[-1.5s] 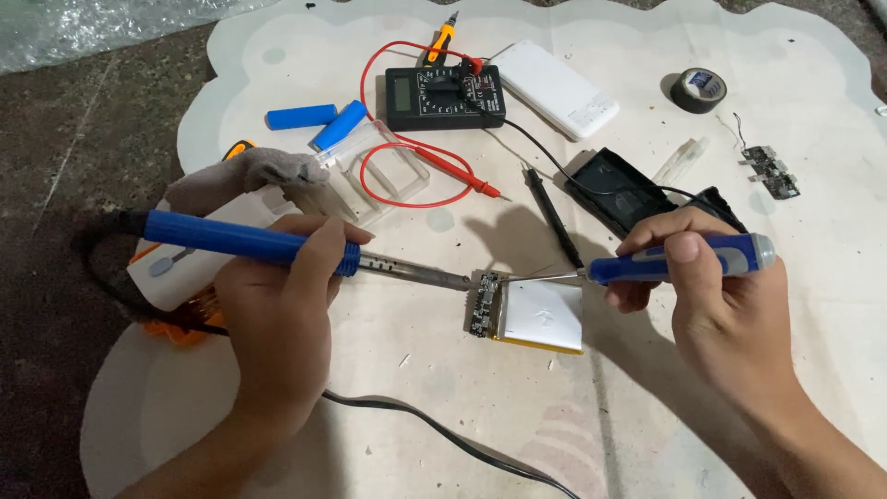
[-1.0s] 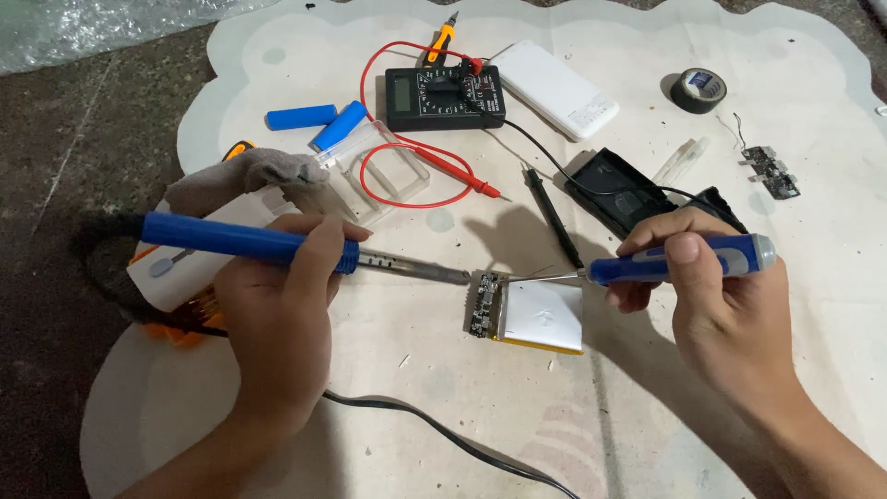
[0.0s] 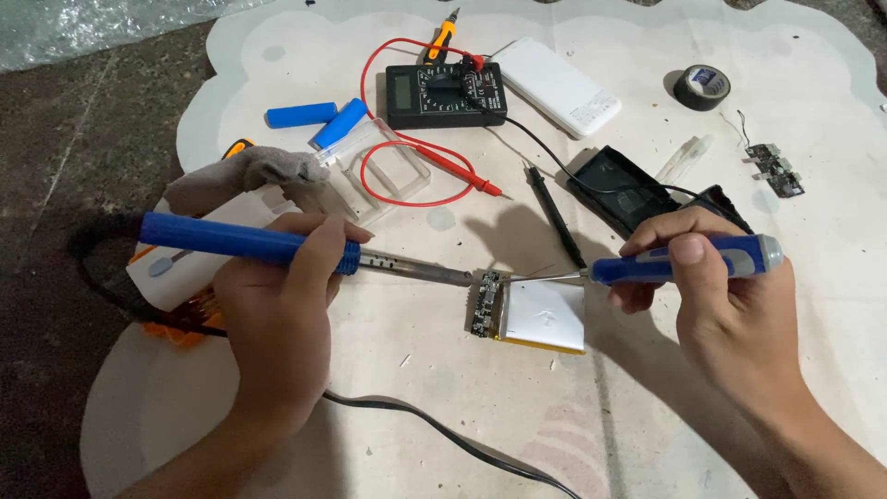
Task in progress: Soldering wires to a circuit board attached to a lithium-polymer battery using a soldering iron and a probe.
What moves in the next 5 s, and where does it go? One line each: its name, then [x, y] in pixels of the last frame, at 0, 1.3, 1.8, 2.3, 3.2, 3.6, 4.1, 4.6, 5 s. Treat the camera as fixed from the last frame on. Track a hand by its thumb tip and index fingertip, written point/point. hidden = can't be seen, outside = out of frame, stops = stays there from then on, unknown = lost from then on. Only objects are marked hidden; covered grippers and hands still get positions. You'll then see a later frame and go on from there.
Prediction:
blue-handled screwdriver: [650, 266] [650, 268] [648, 269] [643, 270] [643, 273] [646, 274] [656, 286] [594, 431] [597, 427]
right hand: [680, 224]/[632, 253] [677, 223]/[632, 255] [675, 225]/[632, 255] [669, 238]/[629, 257] [671, 234]/[625, 257] [674, 232]/[629, 259] [706, 251]/[645, 266] [589, 488]/[576, 422] [599, 478]/[578, 411]

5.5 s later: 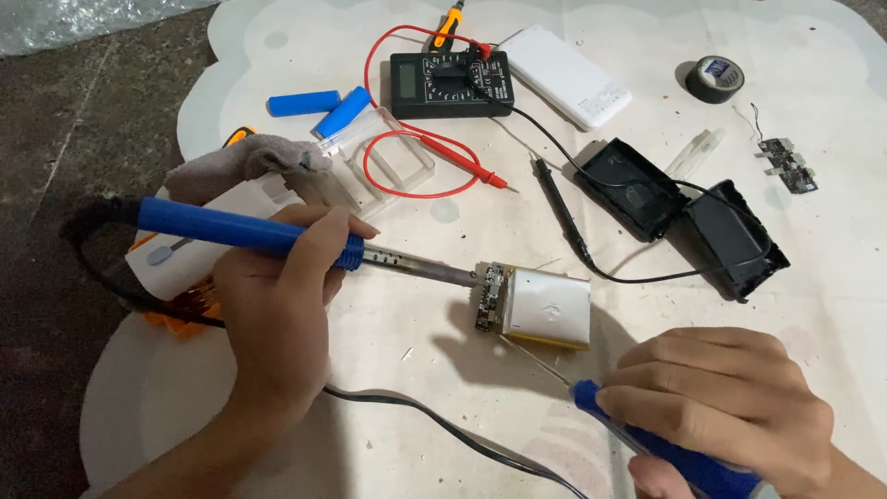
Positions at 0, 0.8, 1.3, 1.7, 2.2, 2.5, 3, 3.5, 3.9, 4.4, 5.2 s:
blue soldering iron: [287, 241] [285, 238] [287, 239] [286, 242] [295, 245] [283, 241] [287, 253] [289, 264] [291, 264] [292, 265] [281, 262]
blue-handled screwdriver: [624, 424] [610, 432] [619, 433] [619, 439] [617, 431] [656, 381] [662, 315] [645, 319] [621, 314] [610, 328] [621, 330]
left hand: [342, 217]/[367, 237] [337, 212]/[363, 233] [342, 216]/[364, 238] [340, 217]/[366, 237] [348, 222]/[374, 243] [337, 219]/[364, 240] [345, 230]/[367, 257] [349, 238]/[373, 267] [351, 238]/[373, 264] [351, 239]/[375, 268] [347, 234]/[369, 260]
right hand: [632, 469]/[606, 410] [604, 485]/[587, 417] [619, 480]/[601, 421] [642, 491]/[600, 425] [614, 477]/[597, 418] [680, 391]/[635, 355] [695, 289]/[651, 296] [670, 316]/[641, 296] [623, 323]/[606, 296] [612, 353]/[593, 314] [627, 355]/[605, 318]

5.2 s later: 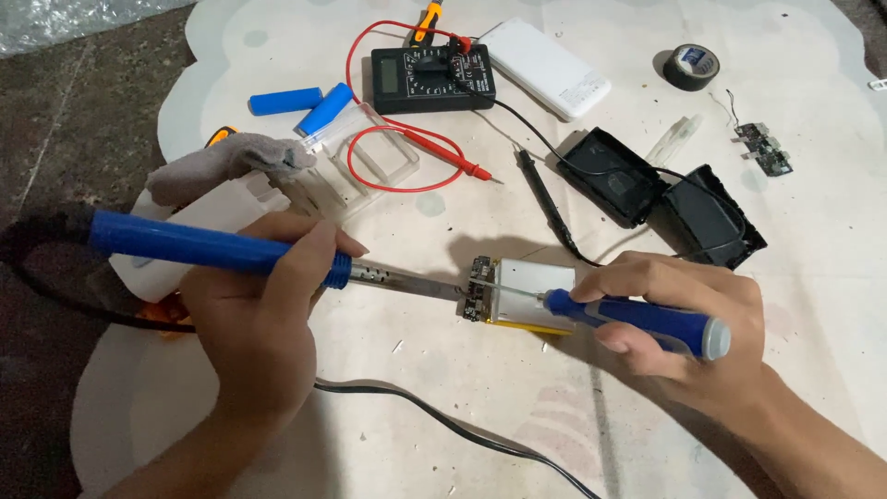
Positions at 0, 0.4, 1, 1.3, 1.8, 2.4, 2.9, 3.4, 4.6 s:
blue soldering iron: [263, 256] [266, 255] [253, 236] [260, 240] [255, 244] [262, 244] [262, 245] [259, 243] [267, 234]
blue-handled screwdriver: [600, 312] [617, 295] [644, 190] [585, 211] [589, 211] [589, 209] [589, 211] [615, 222] [625, 214]
left hand: [329, 228]/[352, 253] [331, 228]/[354, 252] [301, 205]/[334, 220] [316, 210]/[342, 227] [304, 208]/[320, 227] [306, 211]/[321, 234] [312, 218]/[328, 236] [316, 215]/[332, 234] [321, 209]/[333, 223]
right hand: [606, 334]/[586, 301] [641, 304]/[608, 278] [603, 238]/[594, 209] [519, 339]/[564, 297] [545, 302]/[549, 283] [555, 287]/[561, 279] [562, 286]/[552, 258] [682, 283]/[602, 192] [754, 229]/[613, 200]

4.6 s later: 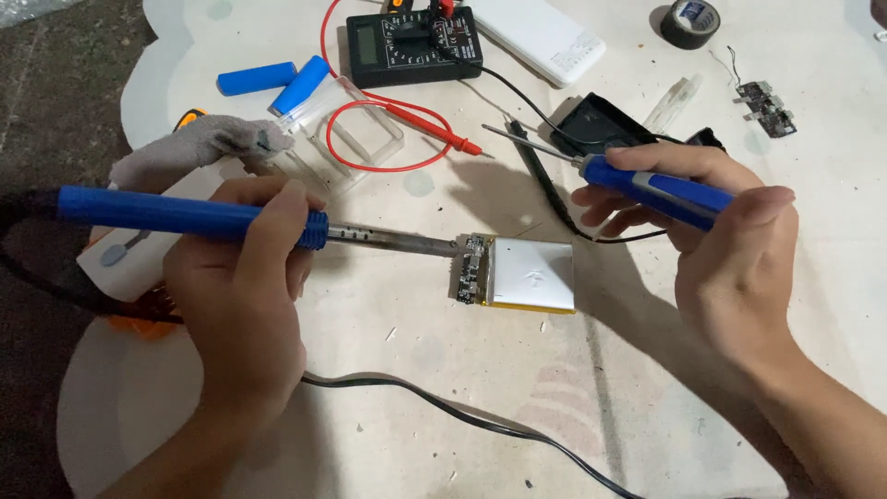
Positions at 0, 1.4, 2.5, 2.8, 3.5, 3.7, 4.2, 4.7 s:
blue-handled screwdriver: [624, 183] [626, 186] [624, 191] [625, 191] [633, 187] [632, 186] [632, 184] [711, 280]
right hand: [770, 193]/[610, 169] [773, 200]/[615, 169] [758, 205]/[613, 173] [765, 207]/[614, 174] [771, 200]/[611, 173] [783, 201]/[615, 173] [770, 193]/[617, 173] [844, 120]/[697, 265]

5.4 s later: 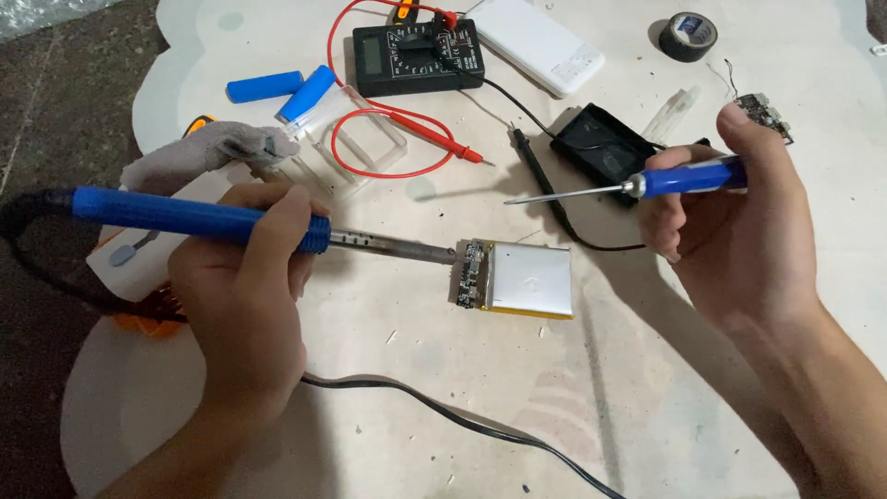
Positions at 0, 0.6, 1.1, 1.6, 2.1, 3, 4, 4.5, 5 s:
blue-handled screwdriver: [646, 183] [638, 185] [632, 190] stops
left hand: [299, 198]/[305, 211] [300, 196]/[312, 207] [302, 195]/[314, 207] [300, 196]/[314, 209] [303, 193]/[313, 208] [301, 194]/[315, 209] [306, 195]/[321, 211] stops
right hand: [726, 111]/[654, 168] [718, 118]/[647, 173] [706, 124]/[641, 175] [701, 123]/[639, 177] [704, 125]/[639, 177] [704, 119]/[638, 172] [701, 124]/[635, 178] stops

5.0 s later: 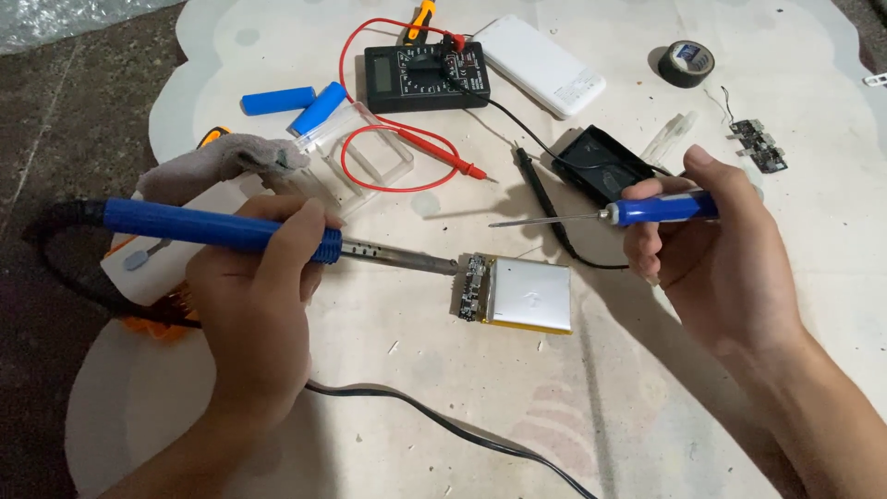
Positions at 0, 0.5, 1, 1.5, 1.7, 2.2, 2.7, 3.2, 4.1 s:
blue-handled screwdriver: [624, 212] [623, 212] [623, 212] [623, 212] [623, 211] [610, 219] [609, 218] stops
right hand: [694, 152]/[632, 202] [693, 154]/[631, 201] [693, 150]/[630, 201] [694, 153]/[631, 202] [694, 154]/[631, 202] [675, 159]/[614, 206] [677, 161]/[615, 205] [677, 161]/[615, 205] [655, 170]/[591, 212]

